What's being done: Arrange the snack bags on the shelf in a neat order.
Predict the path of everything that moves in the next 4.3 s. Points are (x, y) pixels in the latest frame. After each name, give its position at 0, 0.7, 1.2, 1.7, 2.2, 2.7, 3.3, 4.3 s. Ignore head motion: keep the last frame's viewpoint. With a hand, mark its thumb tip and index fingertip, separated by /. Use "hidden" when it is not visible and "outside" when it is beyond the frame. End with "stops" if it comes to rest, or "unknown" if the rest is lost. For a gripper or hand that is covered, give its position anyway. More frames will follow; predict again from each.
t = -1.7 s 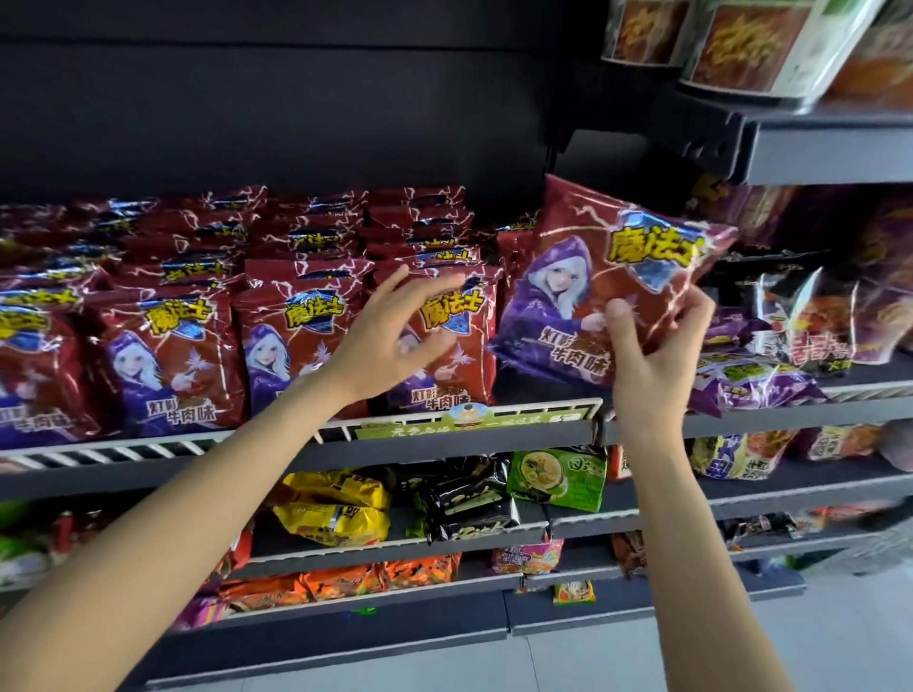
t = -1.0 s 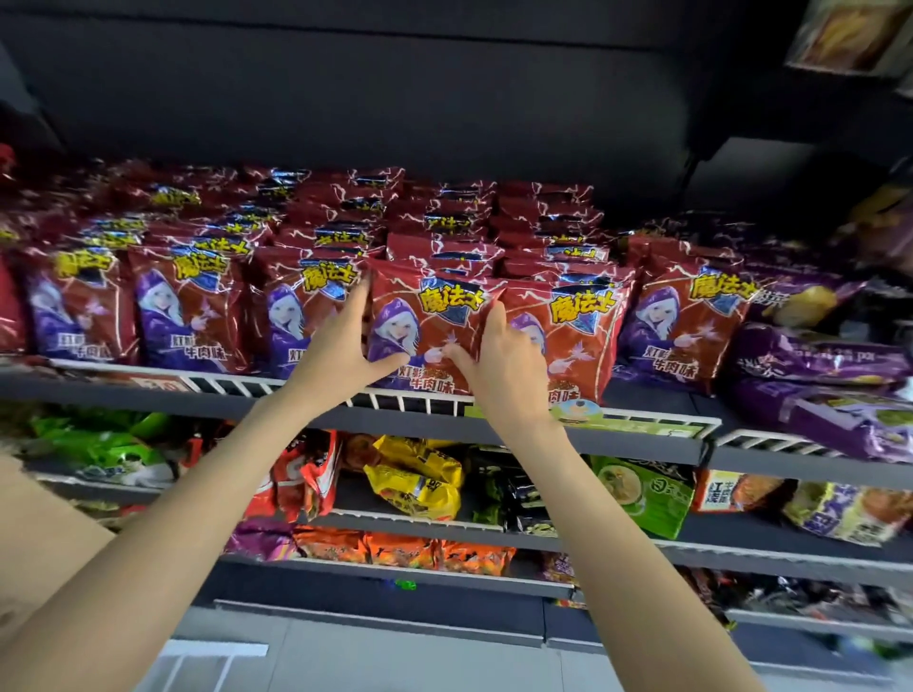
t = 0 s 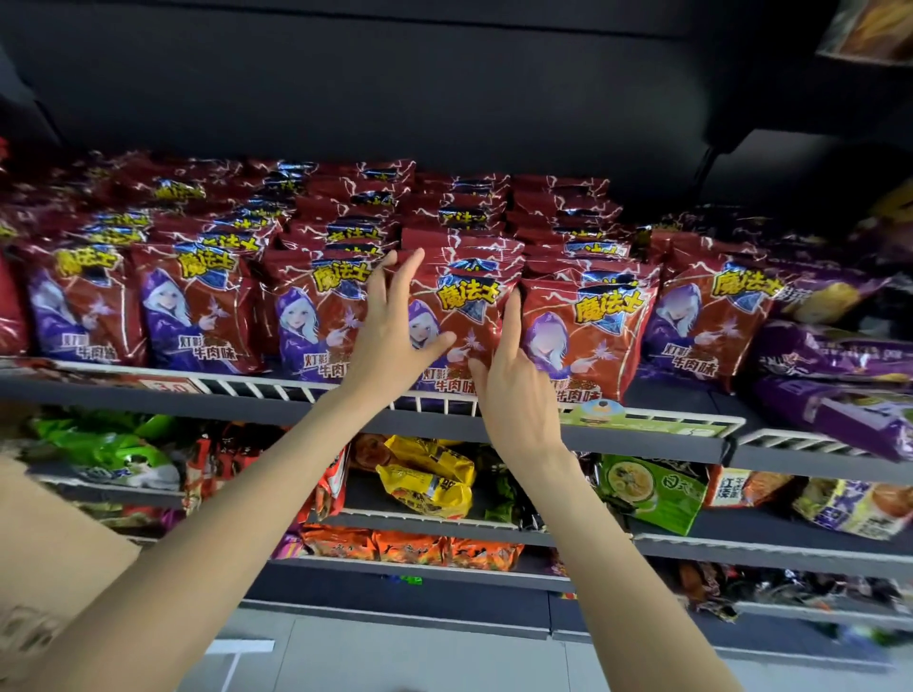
dark red snack bag with wizard picture: (709, 318) (709, 318) (709, 318) (703, 319) (748, 340) (412, 313) (324, 320) (332, 321)
left hand: (454, 327)/(420, 247) (466, 334)/(409, 235) (581, 345)/(584, 273) (570, 367)/(588, 271) (584, 326)/(595, 275) (306, 307)/(312, 275) (324, 356)/(263, 273) (344, 362)/(263, 261)
right hand: (474, 347)/(523, 284) (507, 365)/(515, 325) (714, 317)/(716, 281) (698, 319)/(704, 265) (750, 311)/(743, 233) (397, 284)/(385, 199) (310, 298)/(283, 227) (329, 338)/(294, 236)

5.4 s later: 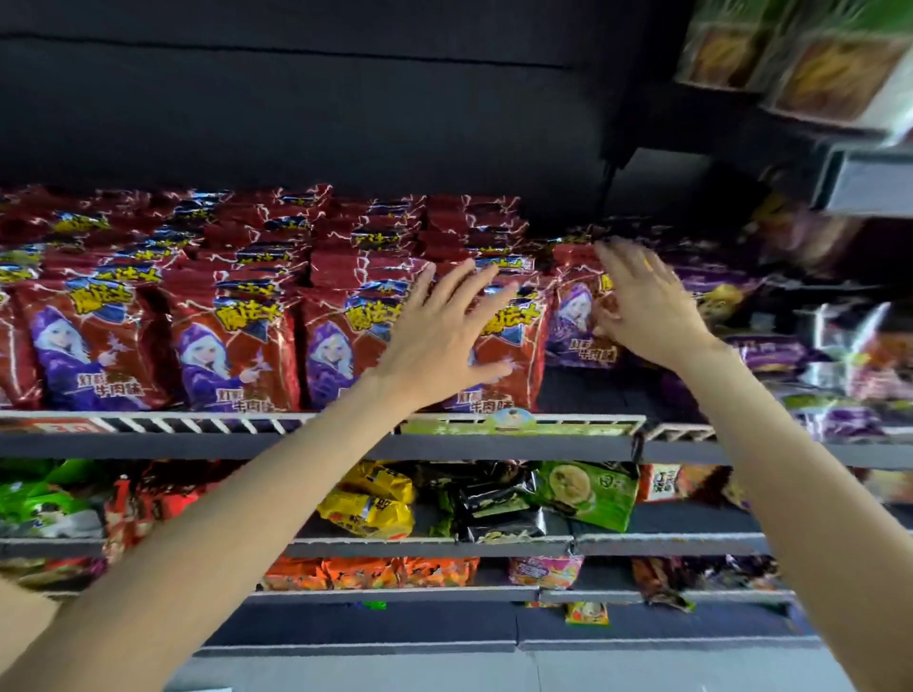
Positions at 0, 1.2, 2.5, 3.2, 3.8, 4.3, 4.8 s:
dark red snack bag with wizard picture: (593, 312) (563, 360) (110, 341) stops
dark red snack bag with wizard picture: hidden hidden hidden hidden hidden (564, 288) (572, 338)
left hand: (512, 366)/(508, 281) (381, 341)/(406, 307) (126, 362)/(41, 293) (144, 377)/(20, 291) (293, 340)/(290, 293) (512, 345)/(496, 274) (507, 342)/(491, 277)
right hand: (598, 306)/(603, 244) (539, 329)/(498, 232) (88, 325)/(53, 245) (145, 361)/(142, 301) (351, 335)/(341, 321) (571, 287)/(565, 236) (571, 323)/(580, 278)

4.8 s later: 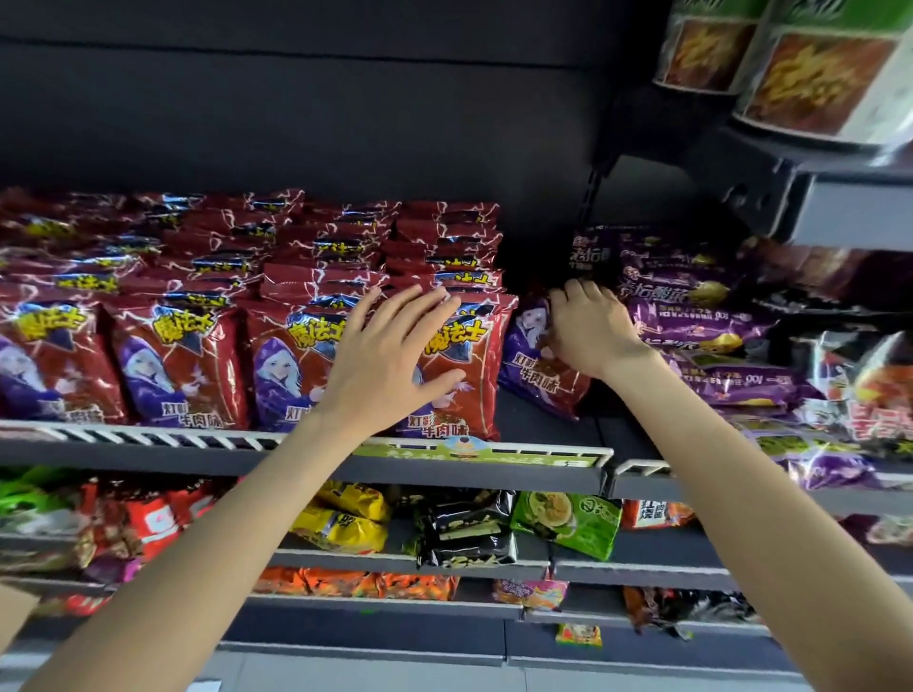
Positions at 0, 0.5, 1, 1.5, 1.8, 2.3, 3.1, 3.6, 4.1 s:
dark red snack bag with wizard picture: (546, 357) (541, 364) (554, 351) (475, 374) (196, 363) outside outside outside outside
left hand: (462, 364)/(449, 294) (463, 362)/(450, 293) (464, 362)/(449, 292) (362, 369)/(367, 306) (137, 392)/(69, 320) outside outside outside outside
right hand: (545, 341)/(558, 293) (546, 345)/(524, 302) (561, 372)/(599, 331) (506, 388)/(520, 363) (187, 370)/(229, 331) outside outside outside outside

